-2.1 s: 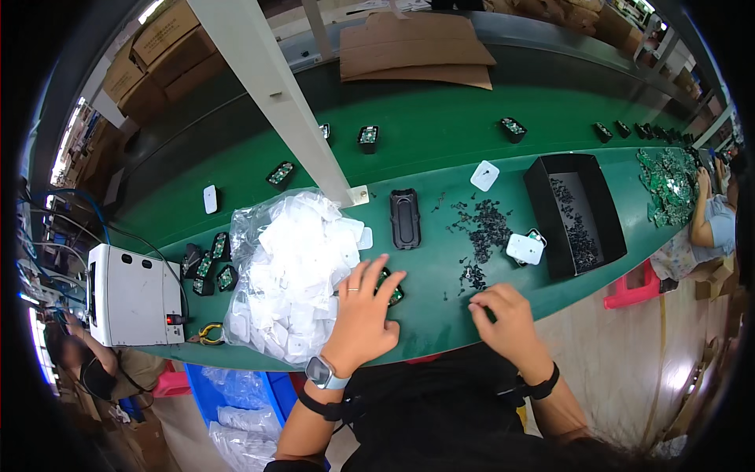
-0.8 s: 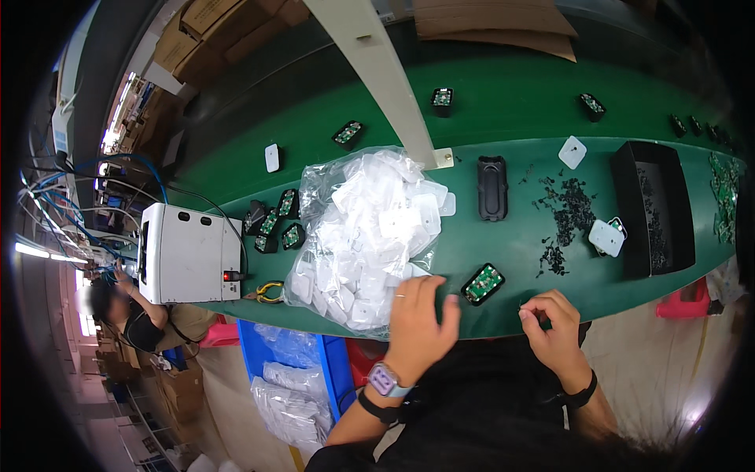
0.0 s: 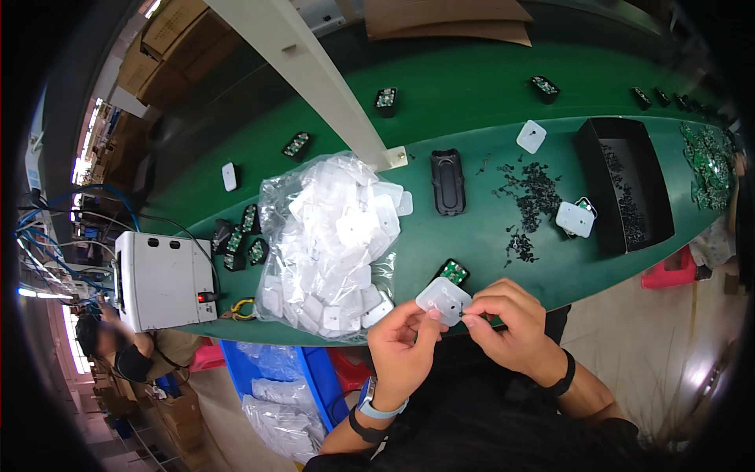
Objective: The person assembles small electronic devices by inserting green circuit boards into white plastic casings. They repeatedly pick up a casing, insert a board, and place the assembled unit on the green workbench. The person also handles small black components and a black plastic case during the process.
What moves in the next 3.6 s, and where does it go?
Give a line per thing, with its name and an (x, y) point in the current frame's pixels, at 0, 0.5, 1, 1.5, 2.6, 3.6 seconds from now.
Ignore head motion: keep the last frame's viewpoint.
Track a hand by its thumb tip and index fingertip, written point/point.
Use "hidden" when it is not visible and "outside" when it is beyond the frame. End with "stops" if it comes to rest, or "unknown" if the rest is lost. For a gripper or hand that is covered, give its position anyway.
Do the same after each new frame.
black housing with green circuit board: (451, 275) (451, 275) (451, 275) (451, 275) (451, 275) (475, 314)
white plastic cover: (444, 301) (450, 308) (453, 310) (450, 310) (435, 320) (452, 290)
small black plastic button: (462, 313) (466, 308) (467, 309) (463, 309) (446, 323) (455, 286)
left hand: (435, 311)/(436, 299) (455, 322)/(442, 286) (456, 322)/(454, 292) (455, 322)/(457, 294) (439, 323)/(438, 313) (427, 295)/(449, 278)
right hand: (464, 318)/(472, 308) (469, 318)/(478, 308) (476, 319)/(481, 309) (473, 323)/(477, 314) (455, 326)/(457, 308) (481, 322)/(481, 282)

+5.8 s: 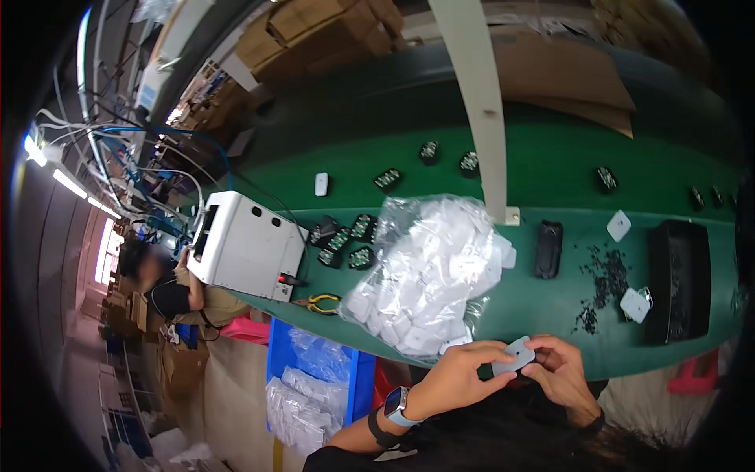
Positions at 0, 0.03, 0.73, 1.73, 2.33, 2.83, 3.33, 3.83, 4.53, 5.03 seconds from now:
white plastic cover: (513, 355) (511, 353) (367, 175) (337, 187) stops
black plastic case: (549, 249) (549, 249) (549, 249) (549, 249) (549, 249) (549, 249) (549, 249) (548, 249) (398, 288) (340, 281)
small black device: hidden hidden hidden hidden hidden (478, 316) (506, 350) (548, 240) hidden hidden
left hand: (509, 377)/(512, 357) (504, 370)/(506, 351) (375, 181)/(367, 182) (564, 402)/(568, 374) (527, 458)/(543, 437) (463, 300)/(490, 313) (491, 334)/(516, 346) (554, 269)/(542, 244) (409, 319)/(380, 309) (351, 289)/(329, 298)
right hand: (523, 371)/(526, 347) (522, 368)/(528, 340) (562, 345)/(565, 335) (564, 252)/(568, 249) (525, 387)/(531, 387) (444, 447)/(452, 418) (460, 467)/(463, 450) (565, 262)/(566, 239) (582, 301)/(585, 299) (570, 330)/(574, 329)

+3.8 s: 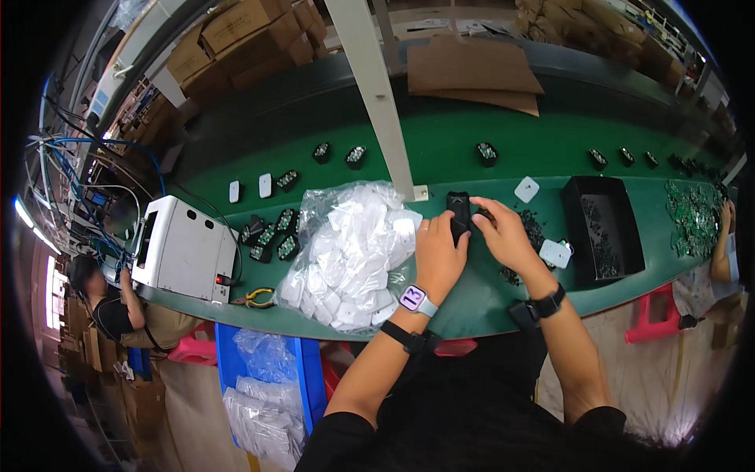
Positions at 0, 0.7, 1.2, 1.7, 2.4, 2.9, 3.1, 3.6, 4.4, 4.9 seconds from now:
black plastic case: (459, 217) (323, 266) (273, 272) stops
left hand: (468, 234)/(452, 213) (338, 294)/(310, 288) (283, 279)/(265, 291) (282, 283)/(277, 282) (341, 323)/(343, 338) (406, 299)/(407, 292) (420, 279)/(421, 267) (414, 251)/(413, 233) (429, 289)/(441, 274) (438, 293)/(428, 272)
right hand: (477, 226)/(474, 207) (499, 258)/(502, 256) (495, 287)/(498, 285) (505, 305)/(509, 303) (508, 290)/(511, 289) (498, 234)/(496, 232) (505, 236)/(501, 235) (499, 235)/(500, 232) (456, 311)/(461, 301) (458, 314)/(467, 302)

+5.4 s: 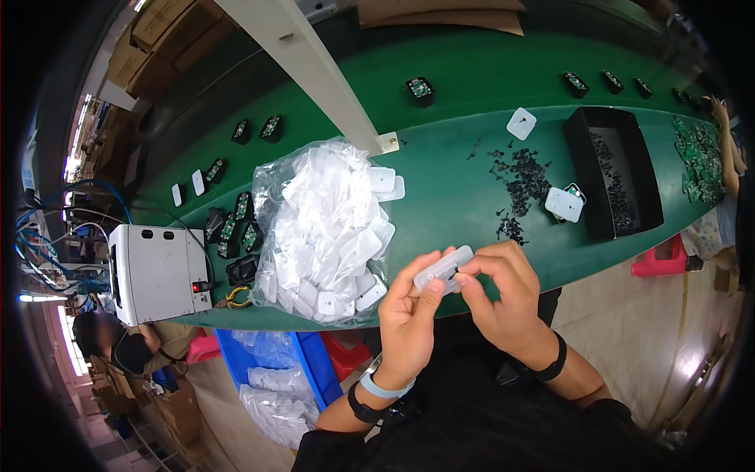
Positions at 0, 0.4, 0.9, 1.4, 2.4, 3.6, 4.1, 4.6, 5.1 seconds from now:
white plastic cover: (444, 269) (450, 268) (450, 284) (463, 274) (471, 258) (461, 254) (453, 86) (428, 92) (428, 92)
black housing with green circuit board: (216, 170) (216, 170) (216, 170) (216, 170) (340, 273) (444, 256) (456, 100) hidden hidden
white plastic cover: hidden hidden hidden hidden hidden hidden hidden (379, 237) (374, 251)
small black plastic button: (455, 273) (457, 265) (454, 282) (458, 273) (465, 255) hidden hidden hidden hidden
left hand: (436, 281)/(436, 252) (450, 285)/(438, 255) (443, 285)/(441, 265) (289, 215)/(298, 216) (333, 295)/(311, 251) (448, 265)/(439, 234) (403, 270)/(394, 255) (395, 269)/(385, 247) (393, 258)/(368, 231)
right hand: (461, 278)/(470, 271) (463, 272)/(473, 263) (455, 305)/(453, 261) (495, 278)/(470, 228) (471, 287)/(453, 228) (459, 280)/(452, 240) (454, 100)/(464, 82) (494, 145)/(493, 142) (482, 158)/(485, 157)

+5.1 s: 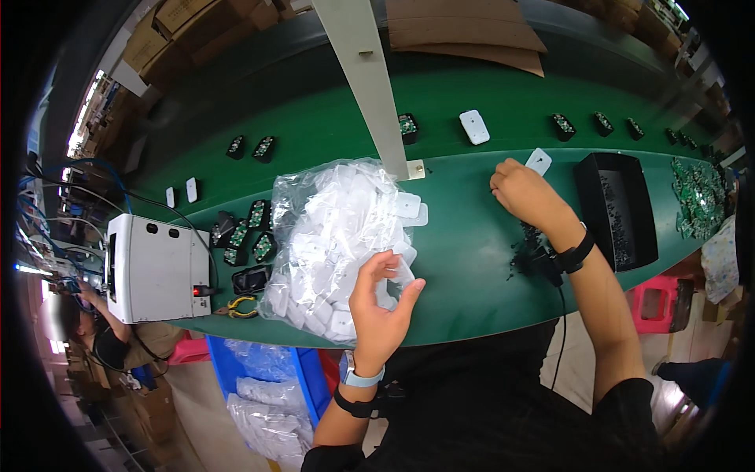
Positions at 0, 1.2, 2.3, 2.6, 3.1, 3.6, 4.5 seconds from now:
white plastic cover: (399, 273) (481, 319) (482, 278) (509, 284) (509, 272) (509, 304) (493, 294)
black housing with green circuit board: (236, 146) (236, 146) (236, 146) (231, 146) (215, 182) (498, 302) (484, 293)
small black plastic button: hidden (482, 312) (490, 274) (518, 280) (512, 272) (492, 309) hidden
left hand: (417, 281)/(395, 252) (470, 306)/(469, 301) (254, 172)/(255, 174) (238, 151)/(224, 148) (194, 185)/(200, 165) (473, 325)/(468, 285) (468, 303)/(460, 275)
right hand: (499, 191)/(502, 190) (503, 324)/(501, 316) (494, 304)/(483, 247) (525, 307)/(508, 252) (523, 296)/(495, 242) (491, 339)/(490, 282) (483, 322)/(491, 294)

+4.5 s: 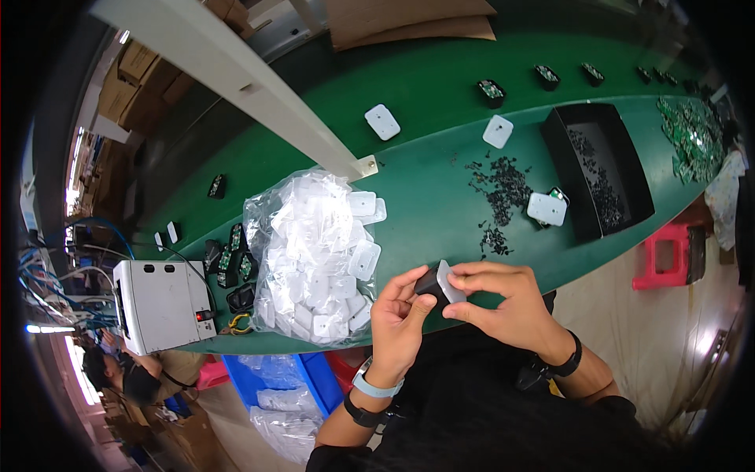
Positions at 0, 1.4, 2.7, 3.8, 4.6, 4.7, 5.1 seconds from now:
white plastic cover: (381, 122) hidden hidden (374, 128) (416, 303) (420, 300) (432, 279)
black housing with green circuit board: hidden hidden hidden (380, 139) (395, 301) (397, 298) (412, 286)
white plastic cover: (451, 283) (388, 116) stops
left hand: (434, 293)/(424, 266) (395, 284)/(380, 267) (388, 279)/(373, 262) (393, 277)/(381, 259) (403, 324)/(390, 276) (407, 323)/(394, 276) (421, 301)/(407, 261)
right hand: (450, 313)/(454, 282) (375, 123)/(381, 115) (361, 116)/(362, 110) (371, 148)/(368, 126) (424, 339)/(426, 308) (427, 338)/(428, 307) (437, 313)/(432, 287)

